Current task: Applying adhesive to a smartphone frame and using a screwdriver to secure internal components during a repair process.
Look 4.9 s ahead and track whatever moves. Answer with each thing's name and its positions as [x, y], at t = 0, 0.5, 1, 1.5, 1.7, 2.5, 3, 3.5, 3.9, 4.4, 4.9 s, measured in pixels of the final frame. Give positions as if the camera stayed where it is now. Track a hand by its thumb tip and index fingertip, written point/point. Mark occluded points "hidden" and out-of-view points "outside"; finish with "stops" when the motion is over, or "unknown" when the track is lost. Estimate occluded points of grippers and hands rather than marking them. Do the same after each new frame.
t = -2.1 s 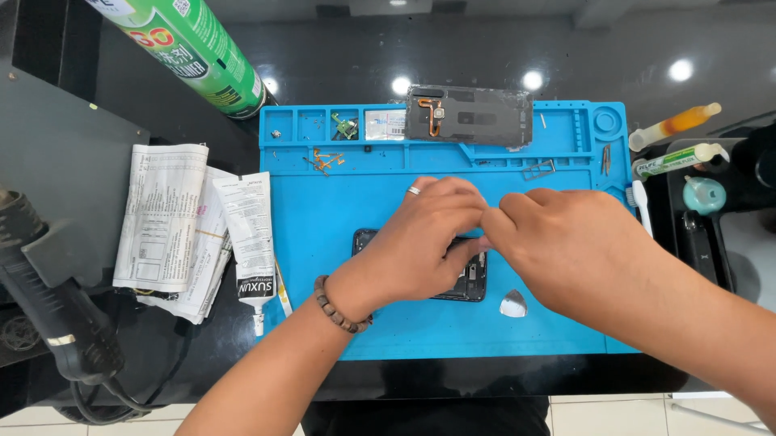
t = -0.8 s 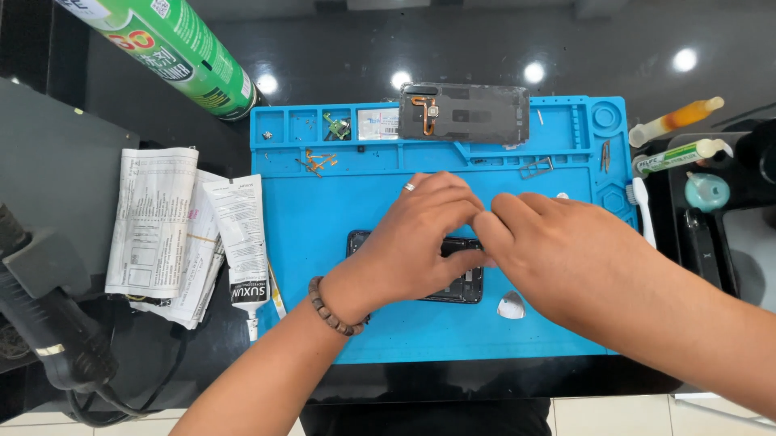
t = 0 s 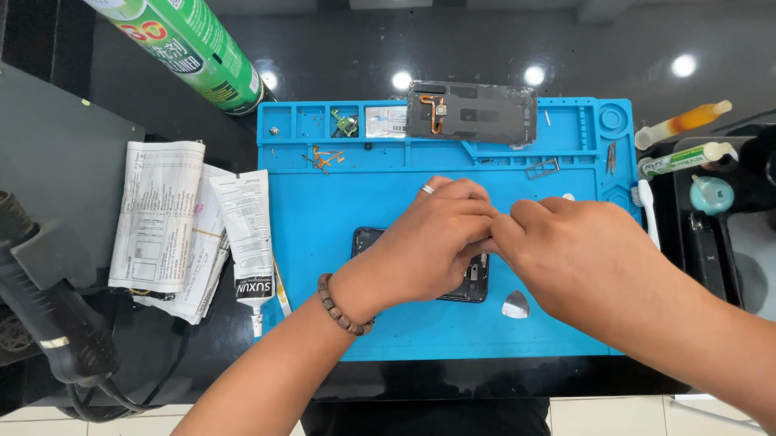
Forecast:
left hand: [499, 241]/[490, 252] [499, 244]/[491, 254] [499, 245]/[491, 253] [508, 250]/[501, 250] [507, 248]/[487, 240] [499, 253]/[496, 244] [506, 257]/[488, 228] [507, 257]/[490, 236] [490, 243]/[486, 248] [495, 245]/[492, 247] [488, 246]/[488, 246]
right hand: [551, 239]/[531, 250] [547, 239]/[535, 253] [538, 235]/[532, 250] [548, 239]/[523, 240] [552, 241]/[521, 252] [510, 244]/[522, 237] [519, 238]/[533, 250] [496, 250]/[518, 242] [501, 240]/[532, 250] [494, 244]/[529, 246] [489, 245]/[533, 251]

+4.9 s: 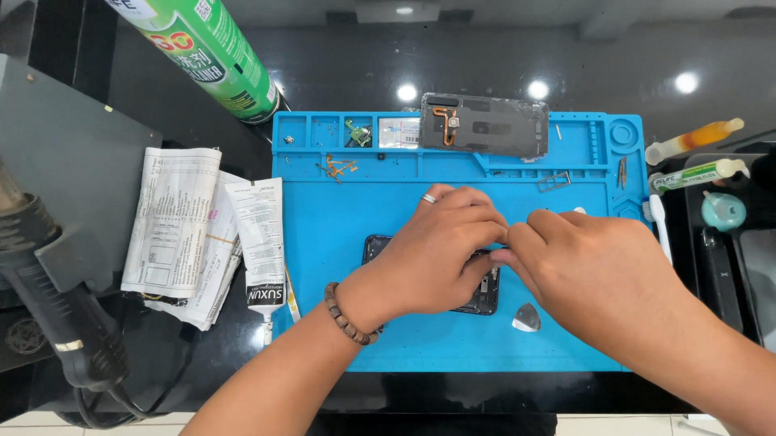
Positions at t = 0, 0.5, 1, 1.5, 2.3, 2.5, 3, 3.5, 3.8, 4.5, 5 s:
opened black smartphone: [430, 275] [434, 278] [439, 278] [495, 278] [474, 274] [471, 270] [472, 270] [470, 272] [471, 270] [469, 277] [466, 270]
green precision screwdriver: hidden hidden [559, 227] [581, 234] [497, 223] [491, 221] [486, 224] [485, 229] [478, 233] [462, 242] [461, 241]
left hand: [500, 257]/[500, 257] [426, 215]/[441, 200] [372, 304]/[384, 227] [430, 315]/[435, 239] [461, 247]/[464, 241] [456, 242]/[459, 236] [457, 243]/[461, 237] [449, 236]/[459, 239] [463, 253]/[477, 241] [464, 250]/[467, 245] [441, 239]/[464, 224]
right hand: [500, 256]/[544, 263] [500, 260]/[540, 268] [563, 229]/[570, 227] [571, 235]/[590, 240] [471, 234]/[476, 233] [467, 234]/[480, 219] [466, 237]/[478, 211] [460, 231]/[486, 228] [462, 231]/[521, 247] [446, 264]/[486, 241] [506, 247]/[488, 253]

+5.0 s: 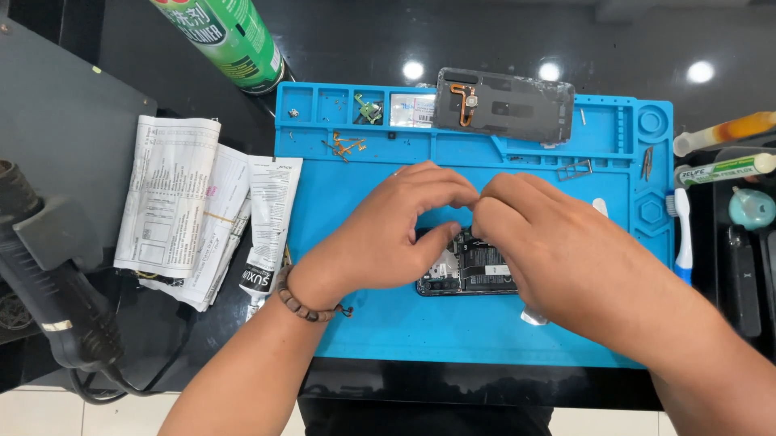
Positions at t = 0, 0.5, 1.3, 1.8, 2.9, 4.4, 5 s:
left hand: [455, 227]/[481, 212] [430, 183]/[439, 181] [439, 249]/[443, 202] [438, 248]/[447, 198] [434, 244]/[454, 202] [449, 234]/[472, 233] [426, 204]/[456, 202]
right hand: [523, 238]/[504, 245] [490, 236]/[471, 220] [466, 221]/[475, 225] [466, 238]/[458, 195] [458, 222]/[463, 206] [455, 228]/[469, 228] [452, 223]/[478, 224]

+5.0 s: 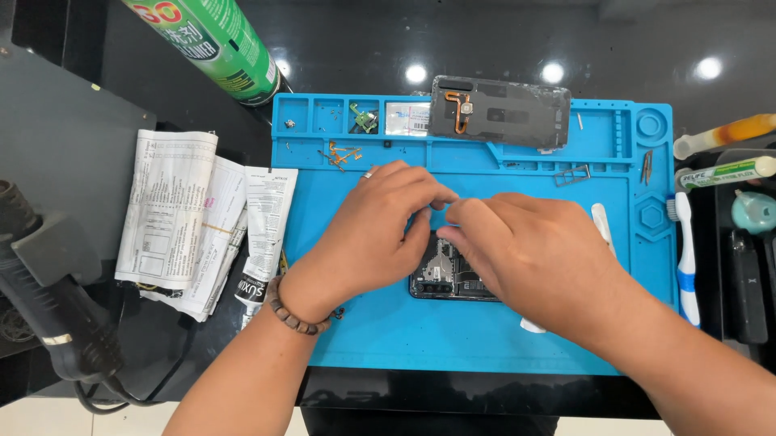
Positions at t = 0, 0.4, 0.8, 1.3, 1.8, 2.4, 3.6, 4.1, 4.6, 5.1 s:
left hand: [422, 213]/[452, 210] [430, 209]/[446, 213] [429, 235]/[447, 220] [425, 249]/[455, 223] [429, 247]/[448, 218] [429, 249]/[454, 224] [430, 246]/[441, 223] [426, 249]/[445, 227] [441, 258]/[455, 225] [439, 256]/[455, 223]
right hand: [447, 232]/[473, 233] [451, 248]/[454, 210] [488, 236]/[449, 209] [477, 235]/[441, 210] [466, 240]/[439, 208] [460, 224]/[455, 239] [461, 231]/[435, 211] [456, 229]/[452, 241] [468, 249]/[455, 233] [467, 251]/[453, 230]

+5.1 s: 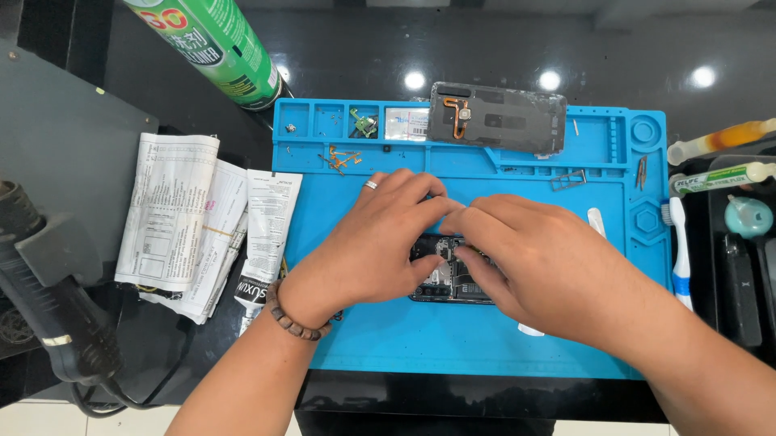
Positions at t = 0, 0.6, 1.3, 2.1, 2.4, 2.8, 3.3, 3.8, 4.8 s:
left hand: [437, 259]/[453, 227] [437, 261]/[462, 214] [434, 258]/[460, 215] stops
right hand: [465, 254]/[451, 233] [476, 257]/[485, 269] [446, 299]/[447, 235] [473, 277]/[452, 255] [471, 261]/[462, 257] [477, 271]/[473, 250] [474, 263]/[458, 247] [459, 260]/[464, 248] [456, 258]/[462, 254]

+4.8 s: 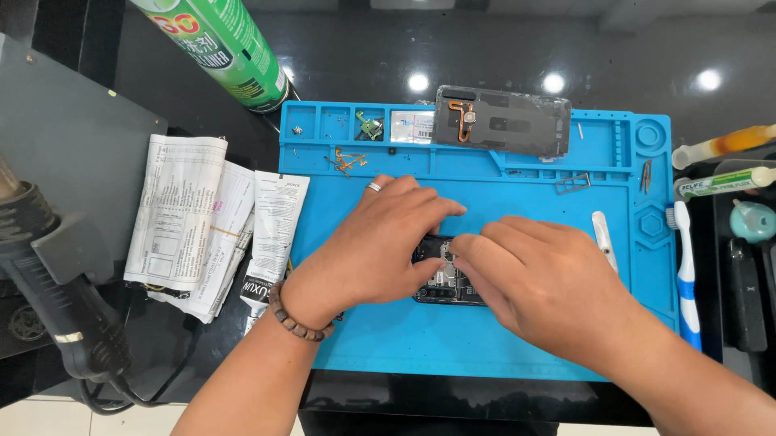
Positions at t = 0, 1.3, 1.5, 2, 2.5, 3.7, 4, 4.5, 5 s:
green precision screwdriver: hidden hidden hidden [459, 271] [452, 276] hidden hidden hidden [434, 279]
left hand: [442, 266]/[459, 218] [424, 221]/[453, 211] [421, 222]/[452, 211] [426, 226]/[453, 213] [426, 226]/[452, 213] [434, 238]/[453, 215] stops
right hand: [460, 259]/[466, 255] [467, 266]/[449, 250] [456, 266]/[459, 252] [450, 275]/[441, 264] [439, 279]/[443, 268] [442, 285]/[417, 273] [438, 280]/[427, 266] [433, 279]/[448, 280] [444, 279]/[421, 256]

